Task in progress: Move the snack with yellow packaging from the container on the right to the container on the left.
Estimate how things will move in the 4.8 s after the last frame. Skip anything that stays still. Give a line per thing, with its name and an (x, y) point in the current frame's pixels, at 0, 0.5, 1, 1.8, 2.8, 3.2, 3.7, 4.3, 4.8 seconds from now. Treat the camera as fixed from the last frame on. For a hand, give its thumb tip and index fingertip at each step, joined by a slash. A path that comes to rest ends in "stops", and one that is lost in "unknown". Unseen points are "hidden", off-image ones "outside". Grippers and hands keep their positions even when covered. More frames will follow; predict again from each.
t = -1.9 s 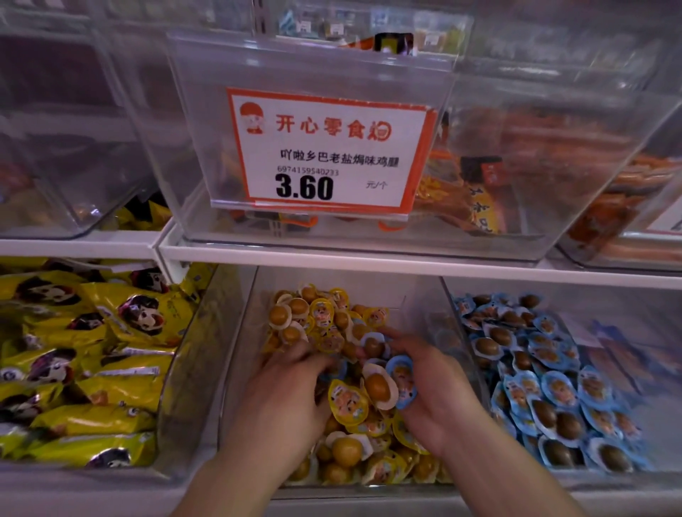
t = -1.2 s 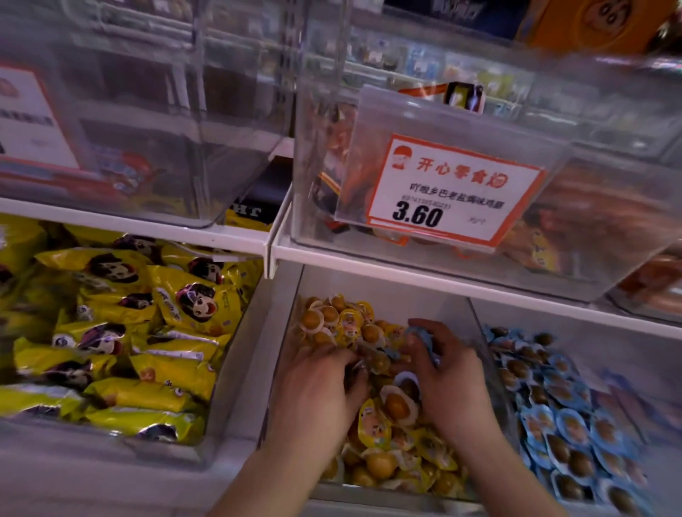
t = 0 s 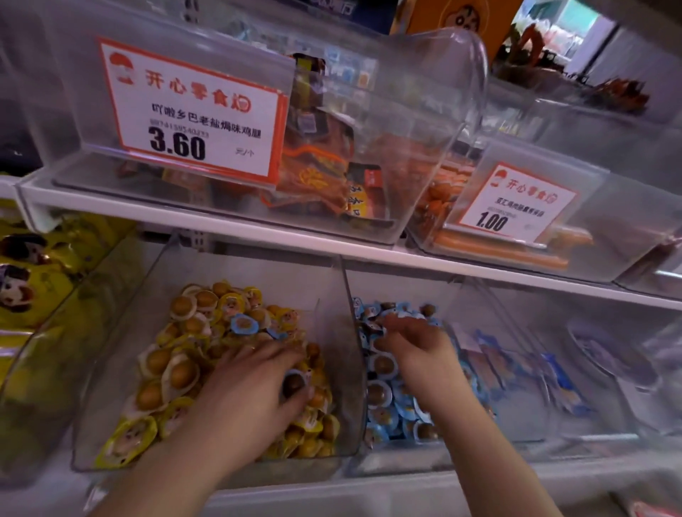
blue-wrapped egg snack: (244, 325) (223, 320) (204, 341) (205, 347) (270, 349) hidden hidden hidden hidden
left hand: (311, 390)/(308, 358) (235, 319)/(229, 294) (180, 311)/(198, 306) (186, 314)/(201, 307) (273, 371)/(261, 296) (257, 353)/(270, 330) (122, 361)/(115, 303) (120, 352)/(129, 289) (123, 354)/(137, 290)
right hand: (389, 334)/(379, 321) (253, 330)/(247, 310) (247, 327)/(252, 315) (245, 324)/(267, 323) (251, 323)/(250, 343) (431, 305)/(411, 310) (261, 317)/(246, 298) (248, 334)/(270, 332) (156, 333)/(171, 330)

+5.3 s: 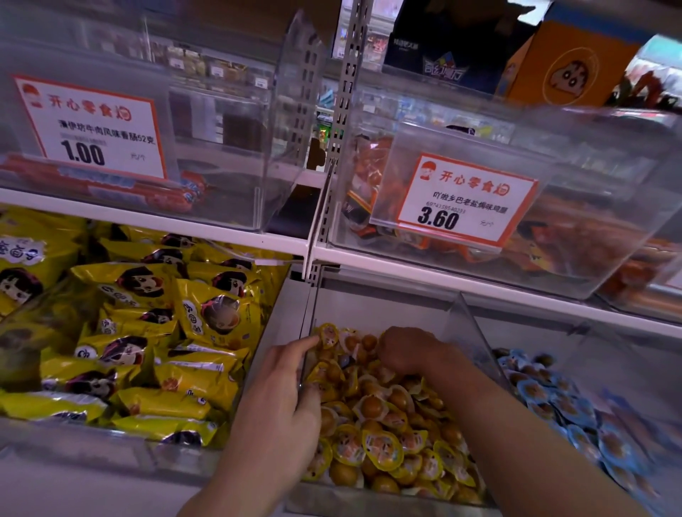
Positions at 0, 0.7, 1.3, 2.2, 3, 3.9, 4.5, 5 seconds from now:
blue-wrapped egg snack: hidden hidden hidden (394, 327) (321, 351) (400, 374) hidden hidden
left hand: (312, 378)/(322, 327) (311, 379)/(327, 329) (311, 379)/(327, 329) (345, 380)/(356, 341) (328, 358)/(310, 377) (412, 393)/(399, 395) (376, 388)/(384, 368) (305, 386)/(318, 340)
right hand: (381, 355)/(393, 364) (343, 345)/(342, 346) (342, 366)/(336, 341) (384, 351)/(380, 344) (354, 356)/(353, 352) (437, 355)/(409, 360) (568, 366)/(564, 345) (302, 435)/(298, 381)

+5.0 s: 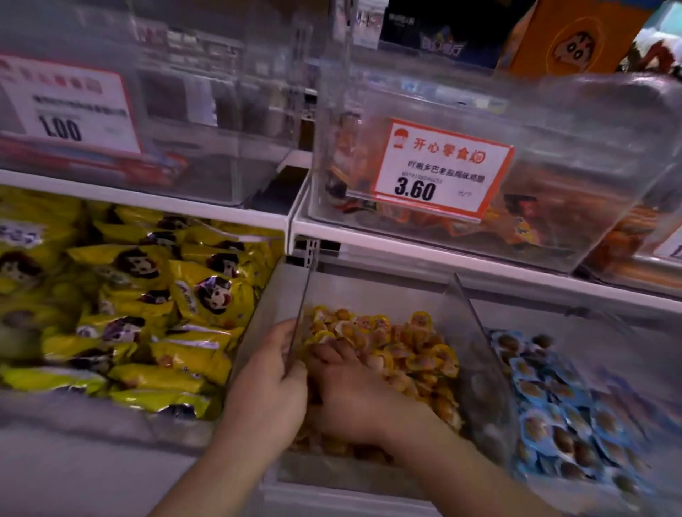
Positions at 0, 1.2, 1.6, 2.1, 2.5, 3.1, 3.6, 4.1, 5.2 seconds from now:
blue-wrapped egg snack: hidden hidden hidden hidden hidden (342, 331) (285, 339) (282, 345) (280, 345)
left hand: (297, 364)/(309, 319) (307, 345)/(309, 313) (306, 351)/(311, 312) (302, 355)/(309, 311) (301, 354)/(308, 311) (336, 350)/(328, 293) (286, 329)/(299, 322) (284, 330)/(300, 330) (284, 329)/(297, 329)
right hand: (295, 410)/(292, 360) (378, 356)/(372, 343) (371, 363)/(377, 349) (332, 359)/(345, 336) (336, 366)/(340, 344) (344, 336)/(347, 310) (363, 423)/(355, 466) (354, 346)/(334, 350) (302, 377)/(307, 343)

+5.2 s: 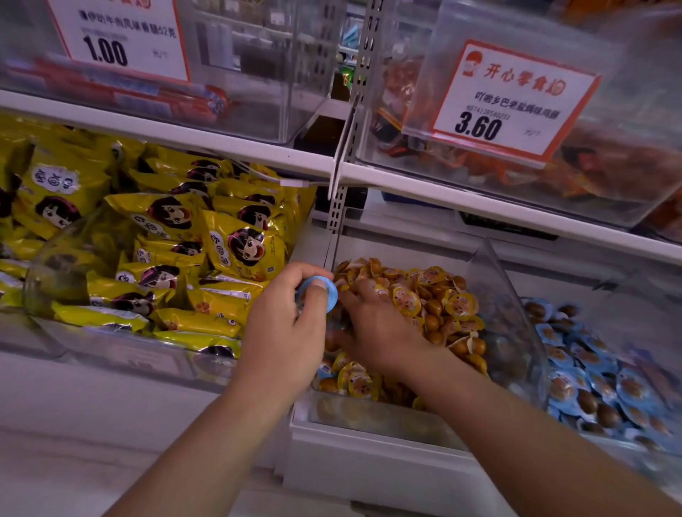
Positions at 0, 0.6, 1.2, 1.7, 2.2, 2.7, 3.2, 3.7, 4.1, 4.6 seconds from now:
blue-wrapped egg snack: (317, 293) (314, 293) (317, 292) (459, 334) (584, 305) hidden hidden hidden hidden hidden
blue-wrapped egg snack: hidden (386, 302) (433, 322) (502, 350) (630, 335) hidden hidden hidden hidden hidden
blue-wrapped egg snack: (323, 372) (323, 372) (323, 375) (505, 379) (597, 351) hidden hidden hidden hidden hidden
left hand: (320, 278)/(333, 279) (318, 275)/(330, 279) (321, 278)/(334, 278) (441, 323)/(462, 305) (483, 358)/(491, 340) (477, 406)/(487, 339) (370, 326)/(383, 302) (402, 382)/(439, 361) (392, 337)/(412, 320) (345, 397)/(417, 340)
right hand: (330, 330)/(334, 299) (394, 293)/(388, 290) (319, 380)/(329, 365) (481, 314)/(438, 319) (612, 285)/(573, 288) (513, 330)/(514, 295) (517, 328)/(516, 295) stops

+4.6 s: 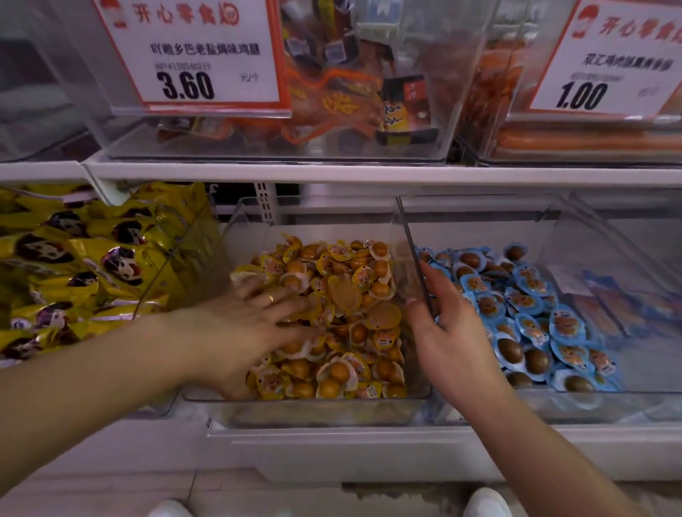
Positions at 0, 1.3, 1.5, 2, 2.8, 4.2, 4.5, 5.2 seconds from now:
blue-wrapped egg snack: hidden hidden hidden hidden hidden (385, 296) (479, 232) hidden
left hand: (254, 397)/(326, 323) (347, 349)/(366, 303) (332, 333)/(353, 302) (318, 347)/(333, 337) (359, 356)/(364, 351) (367, 274)/(385, 294) (306, 277)/(317, 272) (212, 319)/(213, 283)
right hand: (411, 289)/(406, 256) (413, 293)/(409, 259) (414, 293)/(409, 257) (413, 296)/(412, 255) (413, 293)/(411, 254) (377, 306)/(381, 263) (469, 242)/(494, 214) (235, 317)/(249, 278)

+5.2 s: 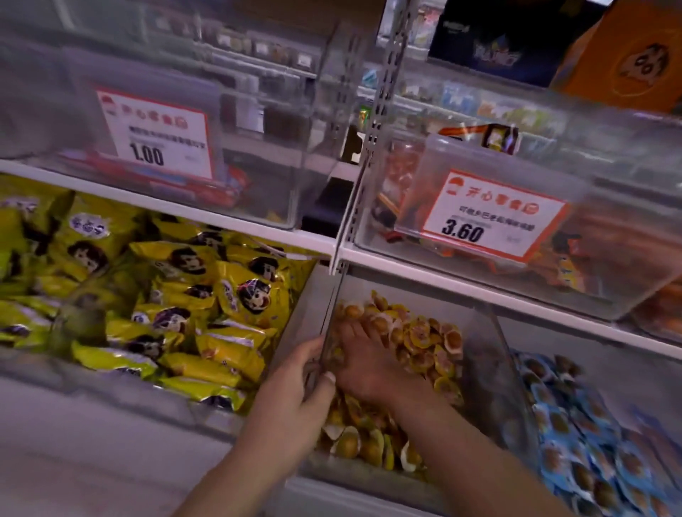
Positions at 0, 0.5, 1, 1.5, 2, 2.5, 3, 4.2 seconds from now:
left hand: (330, 371)/(339, 339) (335, 368)/(337, 333) (336, 360)/(339, 334) (336, 357)/(340, 329) stops
right hand: (322, 364)/(333, 327) (397, 393)/(403, 393) (360, 384)/(354, 349) (369, 332)/(377, 308) (354, 389)/(343, 360) (402, 312)/(401, 331) (369, 416)/(355, 376) (341, 429)/(345, 368)

